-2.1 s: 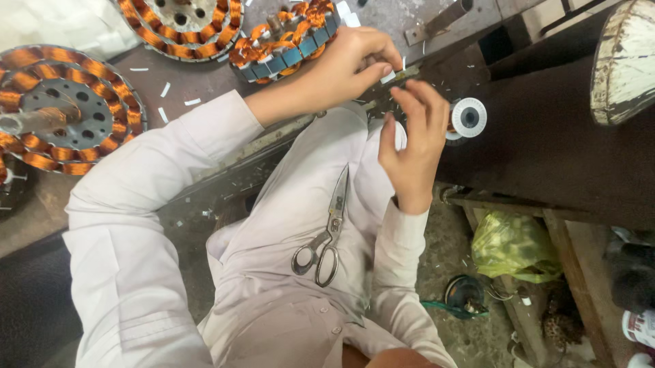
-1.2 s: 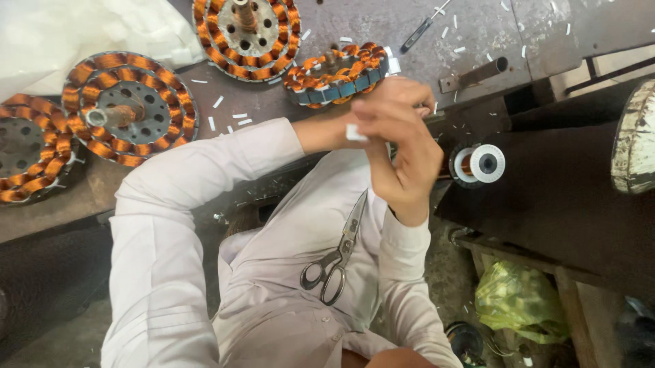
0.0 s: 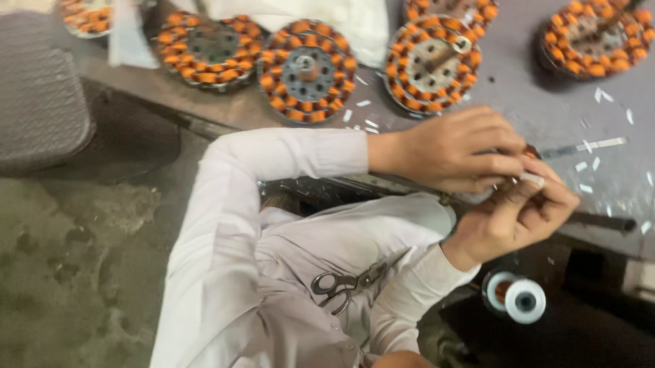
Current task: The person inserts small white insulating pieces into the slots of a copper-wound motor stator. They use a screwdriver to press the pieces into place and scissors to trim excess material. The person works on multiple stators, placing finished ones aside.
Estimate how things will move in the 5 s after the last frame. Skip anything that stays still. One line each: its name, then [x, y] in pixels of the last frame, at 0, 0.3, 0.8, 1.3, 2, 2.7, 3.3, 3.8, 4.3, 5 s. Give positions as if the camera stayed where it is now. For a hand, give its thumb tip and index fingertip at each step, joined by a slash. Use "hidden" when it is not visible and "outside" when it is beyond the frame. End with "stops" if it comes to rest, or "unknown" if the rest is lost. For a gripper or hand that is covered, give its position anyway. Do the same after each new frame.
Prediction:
copper-wound stator with blue rim: [524, 156] [511, 151] [488, 149] [481, 152] [483, 153] [479, 152] [481, 154] [480, 152] [485, 150] [486, 148]
small white insulating piece: [532, 180] [561, 190] [520, 179] [511, 178] [505, 173] [501, 168] [502, 168] [503, 163] [498, 163] [506, 163]
left hand: [501, 184]/[527, 169] [513, 181]/[533, 152] [495, 165]/[523, 144] [481, 163]/[507, 143] [482, 159]/[508, 143] [477, 158]/[506, 140] [474, 159]/[501, 143] [479, 159]/[499, 140] [480, 156]/[500, 137] [482, 154]/[511, 137]
right hand: [538, 180]/[537, 184] [557, 197]/[569, 215] [521, 180]/[534, 189] [512, 177]/[525, 185] [506, 184]/[517, 178] [488, 181]/[506, 169] [493, 179]/[505, 165] [497, 168]/[511, 153] [491, 173]/[498, 166] [495, 170]/[504, 164]

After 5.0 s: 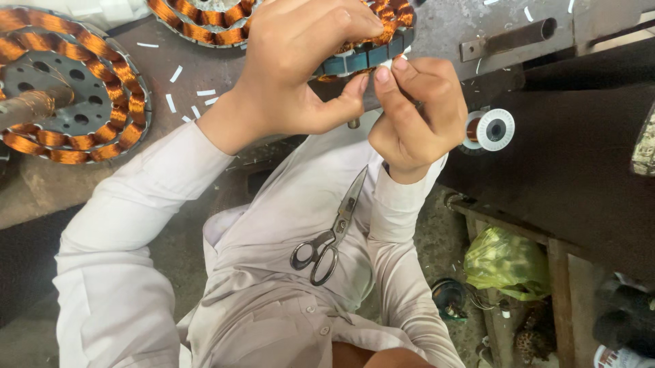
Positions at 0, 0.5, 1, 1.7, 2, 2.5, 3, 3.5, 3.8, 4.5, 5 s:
copper-wound stator with blue rim: [360, 47] [357, 49] [346, 29] [353, 25] [354, 29] [369, 31] [385, 45] [380, 60] [375, 61] [395, 35] [426, 27]
small white insulating piece: [386, 64] [378, 75] [375, 71] [374, 52] [371, 49] hidden hidden hidden hidden hidden hidden
left hand: [347, 78]/[360, 39] [367, 93]/[356, 41] [373, 86]/[368, 17] [378, 80]/[369, 26] [376, 71]/[363, 26] [387, 79]/[384, 45] [387, 80]/[394, 40] [387, 88]/[390, 45] [382, 84]/[401, 42] [373, 52]/[392, 21] [415, 82]/[440, 4]
right hand: [381, 77]/[380, 72] [377, 81]/[397, 53] [352, 94]/[382, 7] [356, 90]/[385, 16] [356, 96]/[383, 16] [366, 89]/[390, 11] [371, 108]/[412, 16] [378, 106]/[419, 22] [393, 73]/[418, 13] [418, 53]/[448, 10] [457, 67]/outside

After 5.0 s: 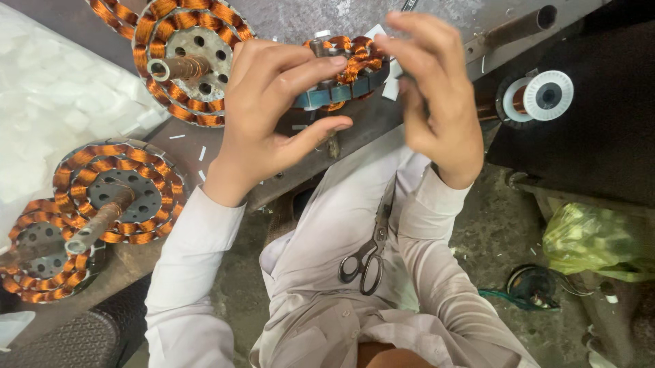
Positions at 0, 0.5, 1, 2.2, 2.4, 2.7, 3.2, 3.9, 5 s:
copper-wound stator with blue rim: [336, 79] [324, 80] [318, 82] [315, 80] [315, 80] [316, 82] stops
black-handled screwdriver: [409, 5] [408, 10] [414, 16] [402, 148] [385, 152] [368, 162] [378, 156] [426, 147] [381, 158]
left hand: [350, 122]/[334, 61] [338, 115]/[320, 78] [322, 116]/[312, 80] [316, 114]/[316, 70] [323, 119]/[315, 70] [328, 118]/[317, 73] [331, 117]/[321, 76] [326, 111]/[321, 76] [328, 110]/[319, 80]
right hand: [401, 90]/[378, 37] [428, 14]/outside [421, 26]/[410, 12] [389, 176]/[440, 168] [369, 181]/[407, 167] [352, 232]/[355, 180] [387, 221]/[378, 182] [478, 195]/[434, 184] [409, 181]/[377, 174]

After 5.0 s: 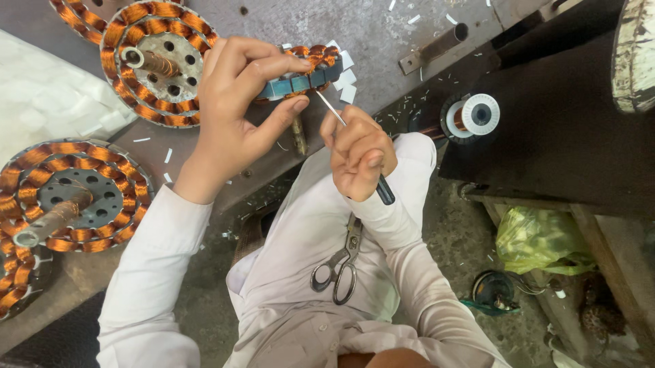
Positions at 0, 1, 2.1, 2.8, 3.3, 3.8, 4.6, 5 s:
copper-wound stator with blue rim: [299, 78] [257, 99] [320, 72] stops
black-handled screwdriver: [356, 146] hidden [402, 33] stops
large metal scissors: [349, 248] [349, 248] [349, 248] [346, 235] [341, 232] [342, 229] [354, 237] [350, 218]
left hand: [306, 101]/[298, 72] [283, 114]/[276, 81] [346, 134]/[375, 108] [343, 113]/[369, 83] [354, 104]/[370, 90] [350, 100]/[368, 93] [350, 96]/[372, 83] [348, 98]/[364, 91]
right hand: [382, 155]/[354, 157] [346, 39]/[354, 34] [460, 158]/[461, 151] [340, 282]/[348, 262] [332, 274]/[343, 252] [336, 264]/[354, 246] [379, 254]/[370, 259] [379, 242]/[364, 264]

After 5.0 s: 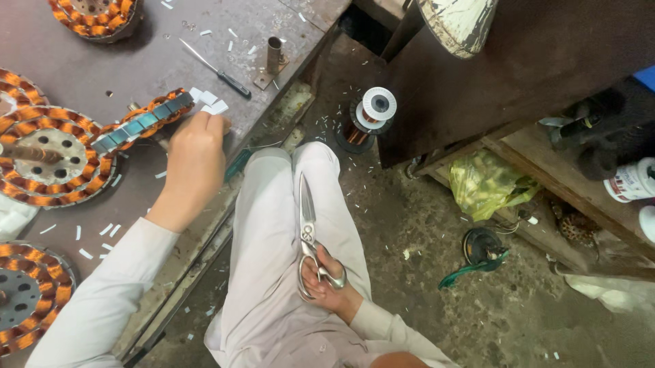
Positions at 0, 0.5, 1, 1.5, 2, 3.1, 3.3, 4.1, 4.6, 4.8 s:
large metal scissors: [308, 237] [261, 208] [259, 226] [251, 235] [263, 239] [235, 249] [286, 246] [345, 297] [339, 291] [339, 291]
small white insulating piece: hidden hidden [211, 226] [193, 249] [207, 244] [206, 249] [167, 249] [162, 239] [154, 252] [147, 253]
left hand: [216, 139]/[225, 128] [210, 139]/[214, 125] [207, 219]/[202, 215] [193, 253]/[187, 250] [208, 249]/[200, 248] [208, 251]/[202, 251] [168, 252]/[163, 248] [156, 234]/[151, 236] [146, 252]/[144, 243] [141, 256]/[136, 245]
right hand: [323, 244]/[318, 269] [260, 229]/[263, 236] [264, 281]/[256, 253] [237, 295]/[224, 261] [231, 261]/[223, 247] [252, 273]/[265, 261] [288, 277]/[304, 265] [347, 299]/[324, 280] [222, 304]/[195, 284] [177, 285]/[156, 275]

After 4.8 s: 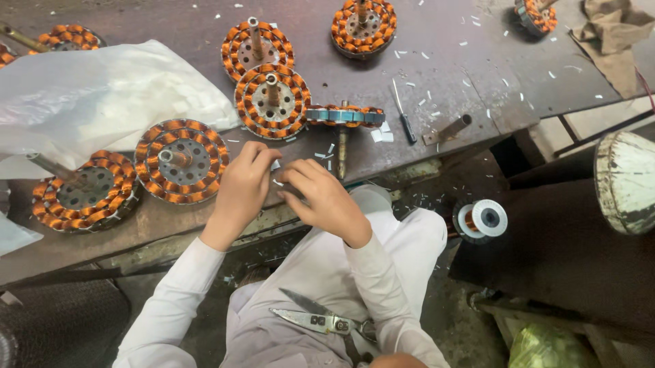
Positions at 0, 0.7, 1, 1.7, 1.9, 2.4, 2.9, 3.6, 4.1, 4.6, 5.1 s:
copper-wound stator with blue rim: [345, 116] [345, 116] [345, 116] [336, 102] [342, 109] [345, 114] [348, 111] [347, 99] stops
small white insulating piece: [274, 165] [273, 168] [299, 151] [361, 109] [358, 114] [355, 117] [351, 110] [333, 107] hidden hidden hidden
left hand: [269, 163]/[275, 154] [265, 163]/[272, 149] [271, 152]/[274, 142] [336, 106]/[339, 78] [340, 112]/[342, 93] [339, 116]/[341, 96] [339, 115]/[340, 92] [331, 114]/[325, 91] [328, 121]/[328, 99] [327, 120]/[330, 100] [322, 119]/[325, 99]
right hand: [281, 197]/[278, 180] [281, 179]/[275, 168] [293, 163]/[285, 154] [365, 113]/[371, 110] [363, 118]/[366, 116] [359, 123]/[358, 117] [357, 118]/[348, 101] [350, 130]/[330, 115] [355, 138]/[335, 122] [357, 126]/[346, 125] [359, 122]/[352, 122]

